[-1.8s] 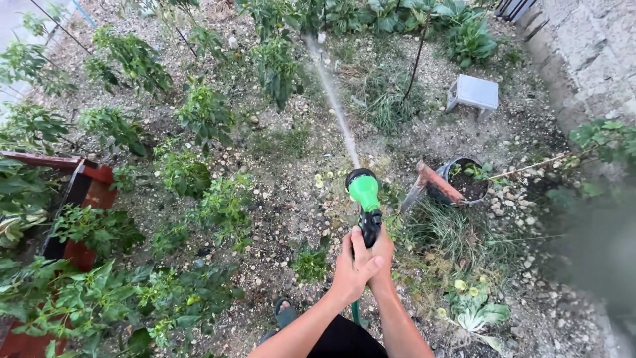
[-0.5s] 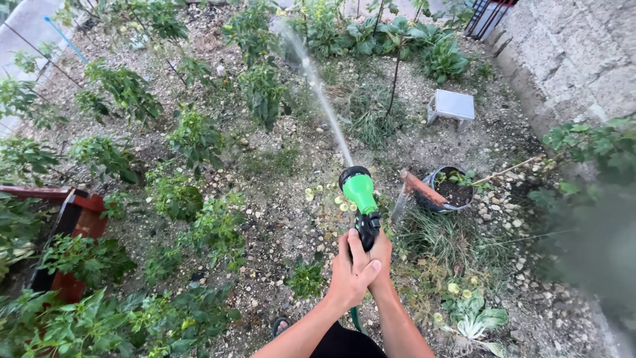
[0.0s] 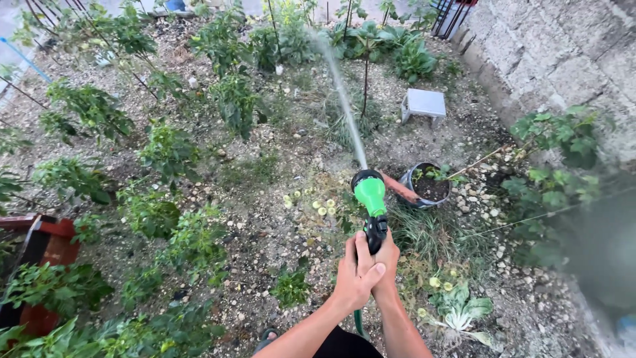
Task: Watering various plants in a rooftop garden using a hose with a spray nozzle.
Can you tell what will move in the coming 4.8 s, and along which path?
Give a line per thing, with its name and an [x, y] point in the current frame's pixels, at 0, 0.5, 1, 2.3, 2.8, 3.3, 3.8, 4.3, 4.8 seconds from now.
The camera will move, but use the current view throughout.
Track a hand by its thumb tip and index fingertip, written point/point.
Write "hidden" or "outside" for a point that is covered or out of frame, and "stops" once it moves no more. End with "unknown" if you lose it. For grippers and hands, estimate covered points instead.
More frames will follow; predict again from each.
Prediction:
green and black hose spray nozzle: [373, 201] [376, 201] [362, 210] [380, 235] [406, 246] [422, 259] [432, 276] [433, 292] [435, 306]
left hand: [382, 266]/[363, 233] [387, 266]/[369, 235] [361, 281]/[352, 243] [369, 317]/[363, 268] [387, 330]/[383, 279] [402, 343]/[397, 292] outside/[403, 308] outside/[402, 321] outside/[404, 329]
right hand: [360, 233]/[368, 231] [365, 235]/[374, 233] [347, 244]/[359, 243] [359, 270]/[373, 272] [380, 277]/[392, 280] [395, 290]/[408, 292] [400, 306]/[411, 314] [401, 320]/[410, 328] [403, 336]/[417, 340]

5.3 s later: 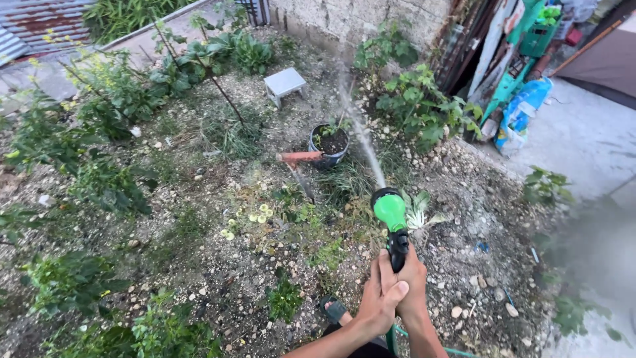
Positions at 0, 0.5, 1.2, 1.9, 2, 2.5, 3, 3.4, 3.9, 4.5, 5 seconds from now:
green and black hose spray nozzle: [393, 217] [412, 227] [410, 227] [406, 220] [398, 214] [373, 198] [361, 187] [349, 183] [369, 215] [370, 212] [370, 209]
left hand: [404, 284]/[384, 251] [414, 292]/[399, 258] [410, 292]/[400, 259] [413, 286]/[395, 254] [407, 280]/[388, 249] [391, 260]/[371, 235] [382, 246]/[363, 225] [374, 238]/[356, 219] [386, 258]/[372, 248] [386, 256]/[373, 244] [385, 255]/[371, 240]
right hand: [383, 253]/[393, 252] [399, 261]/[409, 266] [397, 261]/[407, 262] [395, 255]/[406, 258] [388, 249]/[399, 252] [368, 234]/[380, 232] [358, 222]/[369, 221] [350, 217]/[360, 215] [368, 244]/[377, 241] [369, 240]/[377, 241] [369, 238]/[378, 239]

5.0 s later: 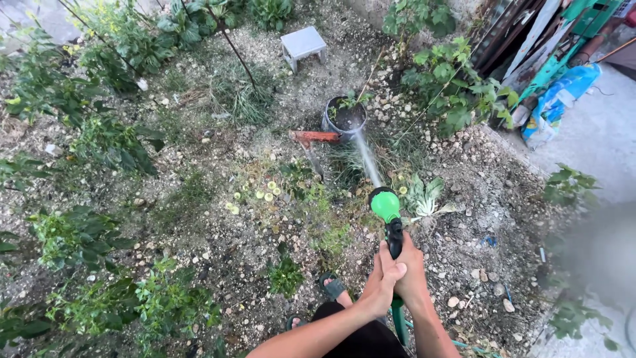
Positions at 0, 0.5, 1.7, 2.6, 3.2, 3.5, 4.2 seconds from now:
green and black hose spray nozzle: [388, 211] [365, 183] [349, 174] [317, 184] [290, 196] [269, 204] [247, 210]
left hand: [400, 267]/[384, 243] [391, 254]/[366, 221] [381, 248]/[353, 213] [355, 257]/[328, 224] [335, 265]/[307, 233] [321, 267]/[294, 238] [305, 259]/[270, 239]
right hand: [383, 242]/[392, 243] [361, 222]/[372, 220] [349, 214]/[360, 214] [322, 224]/[333, 220] [300, 235]/[311, 230] [284, 243]/[295, 236] [264, 249]/[269, 235]

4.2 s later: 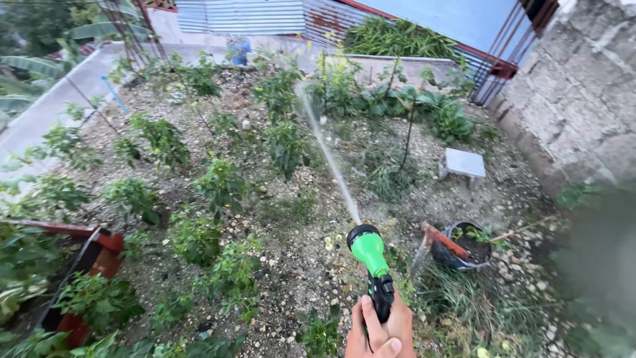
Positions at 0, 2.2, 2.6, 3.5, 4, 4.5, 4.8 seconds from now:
green and black hose spray nozzle: [372, 258] [277, 257] [278, 258] [321, 278] [304, 283] [285, 281] [273, 279]
right hand: [367, 298]/[376, 290] [272, 302]/[287, 287] [273, 303]/[287, 290] [324, 318]/[330, 306] [311, 326]/[317, 311] [288, 322]/[298, 313] [275, 320]/[287, 308]

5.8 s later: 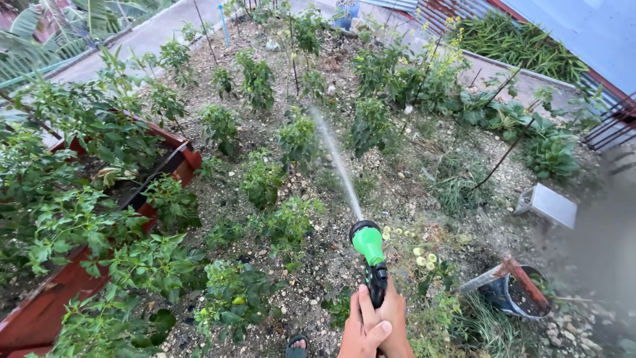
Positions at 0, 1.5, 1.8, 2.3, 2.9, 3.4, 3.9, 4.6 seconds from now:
green and black hose spray nozzle: [371, 250] [376, 255] [375, 255] [375, 253] [379, 251] [334, 222] [308, 207] [309, 205]
left hand: [386, 322]/[368, 288] [392, 330]/[368, 289] [390, 330]/[368, 290] [391, 331]/[369, 289] [384, 325]/[369, 286] [329, 289]/[331, 256] [300, 270]/[308, 244] [300, 266]/[306, 240]
right hand: [363, 287]/[373, 288] [367, 294]/[376, 291] [366, 293]/[376, 290] [367, 293]/[376, 291] [367, 288]/[383, 280] [320, 258]/[337, 244] [292, 241]/[311, 227] [293, 241]/[308, 235]

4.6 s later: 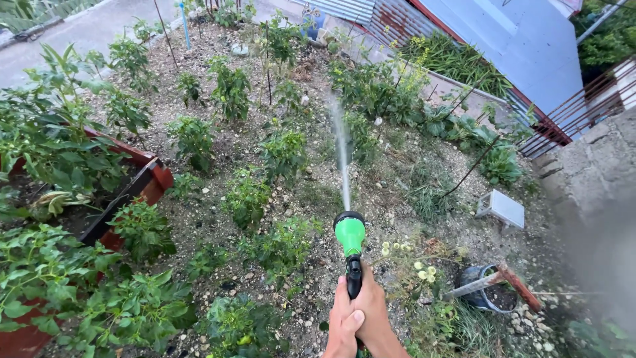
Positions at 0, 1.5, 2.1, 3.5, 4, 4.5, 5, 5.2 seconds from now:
green and black hose spray nozzle: [351, 241] [442, 265] [499, 283] [513, 300] [497, 315] [515, 329] [514, 321] [514, 314]
left hand: [358, 311]/[344, 275] [450, 335]/[421, 295] [512, 355]/[475, 314] outside/[475, 329] outside/[465, 344] outside/[480, 357] outside/[486, 356] outside/[483, 344]
right hand: [342, 282]/[355, 273] [431, 298]/[437, 300] [487, 317]/[490, 317] [509, 344]/[512, 343] [480, 355]/[483, 354] outside outside [499, 357]/[502, 353]

